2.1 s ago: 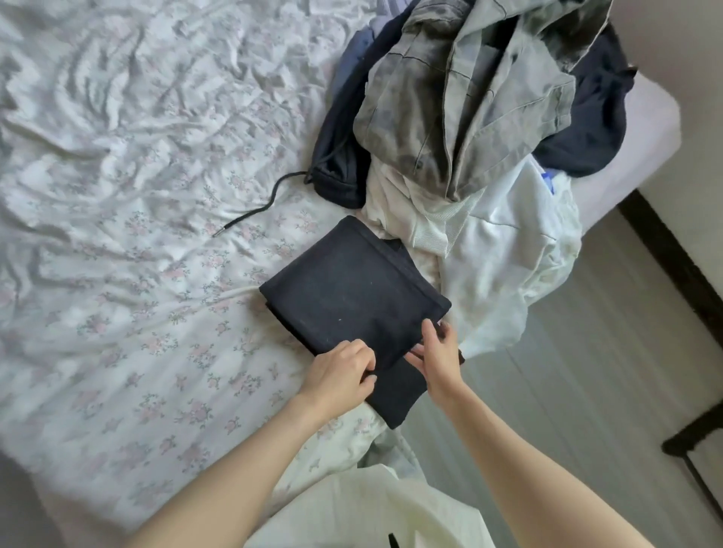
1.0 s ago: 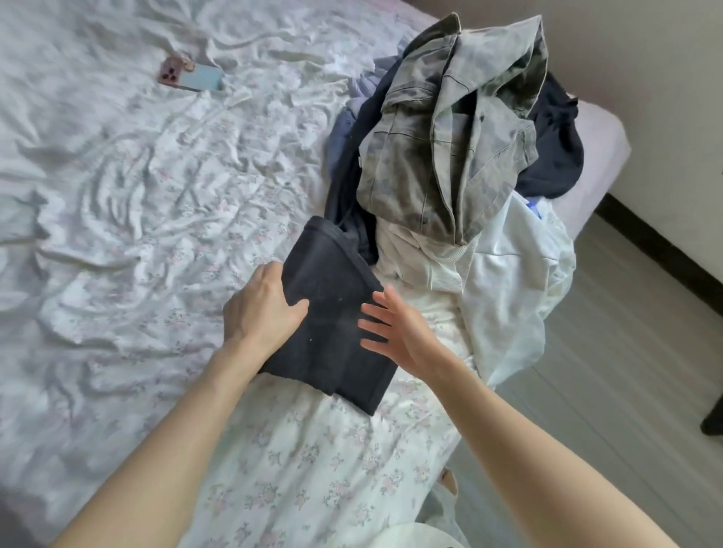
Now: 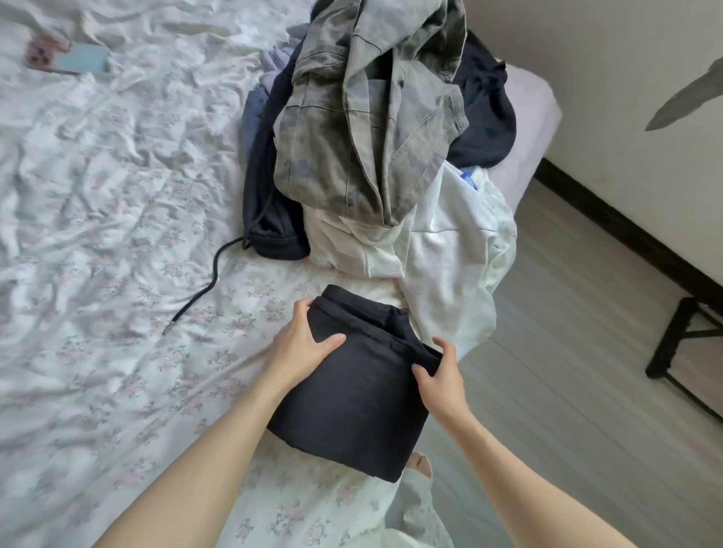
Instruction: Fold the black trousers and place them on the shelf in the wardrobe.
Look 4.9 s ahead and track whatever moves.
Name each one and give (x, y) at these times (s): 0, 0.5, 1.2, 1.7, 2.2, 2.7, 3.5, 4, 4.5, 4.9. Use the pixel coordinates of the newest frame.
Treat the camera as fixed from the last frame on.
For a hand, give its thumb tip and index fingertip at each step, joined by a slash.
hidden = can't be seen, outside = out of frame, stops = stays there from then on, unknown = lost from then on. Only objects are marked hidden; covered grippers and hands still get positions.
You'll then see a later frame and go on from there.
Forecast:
black trousers: (356, 386) (265, 364) hidden hidden hidden hidden hidden hidden hidden hidden
left hand: (342, 332)/(312, 298) (118, 351)/outside unknown
right hand: (416, 364)/(432, 336) (344, 290)/(374, 235) unknown

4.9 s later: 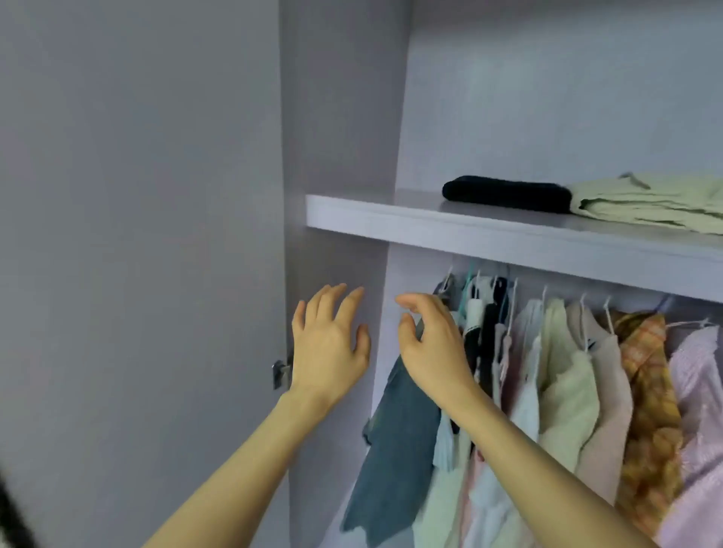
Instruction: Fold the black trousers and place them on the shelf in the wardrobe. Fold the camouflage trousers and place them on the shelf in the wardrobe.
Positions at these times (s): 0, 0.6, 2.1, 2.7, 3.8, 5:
right hand: (404, 313)/(392, 295) outside unknown

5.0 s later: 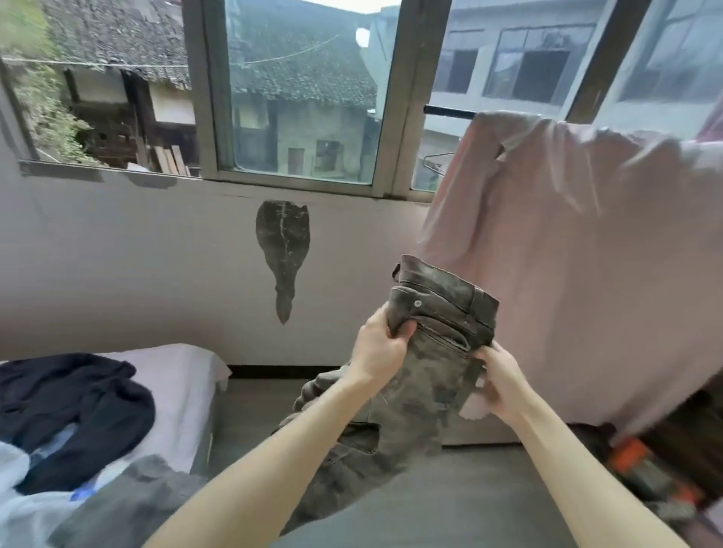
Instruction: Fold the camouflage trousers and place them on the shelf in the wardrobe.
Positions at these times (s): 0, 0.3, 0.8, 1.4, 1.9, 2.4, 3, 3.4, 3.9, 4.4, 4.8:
camouflage trousers: (401, 401) (494, 514) outside outside (550, 533) (514, 522) (505, 501) (531, 529) outside outside outside
left hand: (408, 322)/(413, 309) (532, 404)/(541, 402) (535, 482)/(539, 467) (487, 450)/(429, 404) (484, 408)/(488, 401) (565, 432)/(577, 438) (512, 403)/(523, 379) (503, 436)/(506, 385) (510, 467)/(541, 462) unknown
right hand: (472, 355)/(459, 342) (568, 356)/(527, 369) (599, 439)/(593, 440) outside outside (586, 424)/(576, 417) (585, 392)/(574, 377) (626, 409)/(624, 378) (605, 415)/(584, 406) (257, 406)/(225, 363) unknown

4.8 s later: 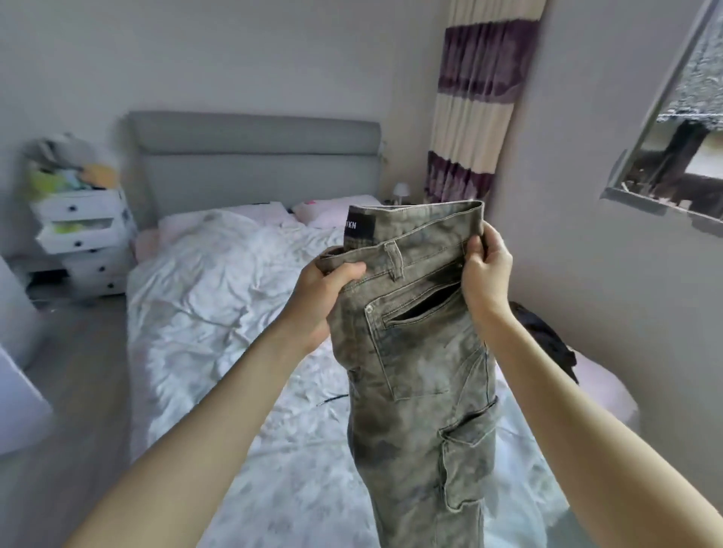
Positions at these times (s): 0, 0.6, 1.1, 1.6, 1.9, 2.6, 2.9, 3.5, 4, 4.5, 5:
camouflage trousers: (420, 379) (348, 427) (356, 440) (341, 432) (341, 429) (339, 431) (339, 431) (339, 431) (339, 431) (351, 423) (346, 410)
left hand: (362, 270)/(365, 262) (285, 317)/(269, 320) (327, 443)/(309, 438) (364, 499)/(341, 488) (381, 524)/(350, 499) (358, 457)/(345, 432) (334, 409)/(319, 391) (300, 360)/(283, 349) (313, 366)/(303, 355) (341, 376)/(349, 365) (334, 373)/(325, 368)
right hand: (472, 239)/(464, 220) (351, 319)/(355, 309) (410, 449)/(408, 448) (445, 497)/(445, 499) (452, 517)/(458, 519) (379, 462)/(375, 437) (351, 400)/(350, 381) (332, 371)/(334, 373) (370, 383)/(362, 373) (370, 369)/(362, 363) (371, 369)/(367, 369)

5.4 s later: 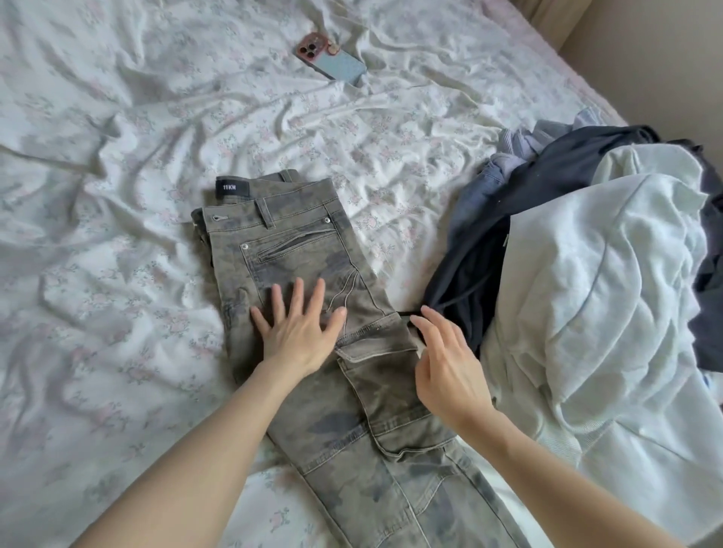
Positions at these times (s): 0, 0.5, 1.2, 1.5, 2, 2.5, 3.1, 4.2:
camouflage trousers: (345, 379) (345, 379) (318, 324) (320, 323) (347, 378) (378, 445) (344, 407) (327, 357)
left hand: (343, 305)/(322, 275) (305, 317)/(286, 277) (198, 227)/(186, 230) (234, 205)/(194, 193) (279, 313)/(303, 289) (335, 478)/(346, 448) (327, 343)/(301, 301) (206, 212)/(182, 191)
right hand: (427, 352)/(412, 320) (346, 338)/(344, 303) (336, 201)/(339, 191) (324, 224)/(318, 193) (368, 241)/(337, 226) (427, 438)/(384, 395) (341, 354)/(333, 318) (336, 177)/(307, 150)

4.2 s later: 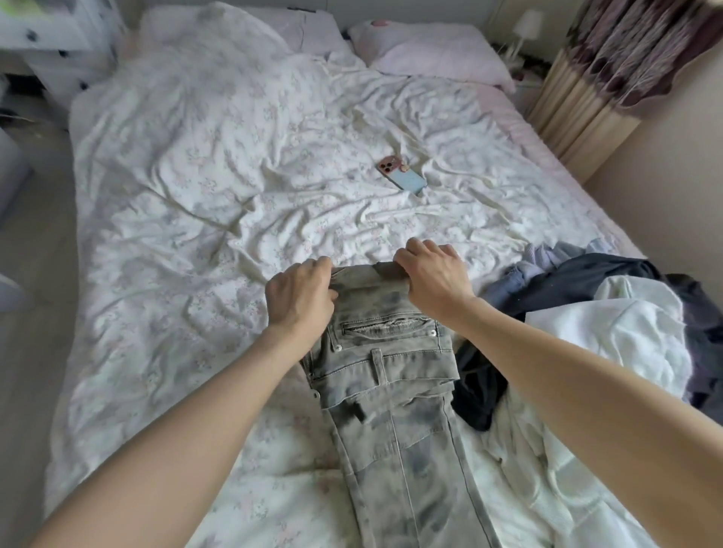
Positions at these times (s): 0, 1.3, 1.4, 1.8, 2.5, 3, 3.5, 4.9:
camouflage trousers: (390, 384) outside outside outside outside (434, 534) (386, 410) (395, 475)
left hand: (331, 281)/(321, 268) outside/(415, 514) outside/(409, 520) outside/(420, 530) (382, 468)/(358, 416) (386, 468)/(374, 431) (335, 316)/(336, 293) (390, 464)/(384, 425)
right hand: (409, 273)/(393, 253) outside/(463, 525) outside/(484, 541) (450, 500)/(455, 495) (430, 458)/(407, 395) (443, 440)/(434, 422) (413, 317)/(410, 296) (411, 443)/(409, 406)

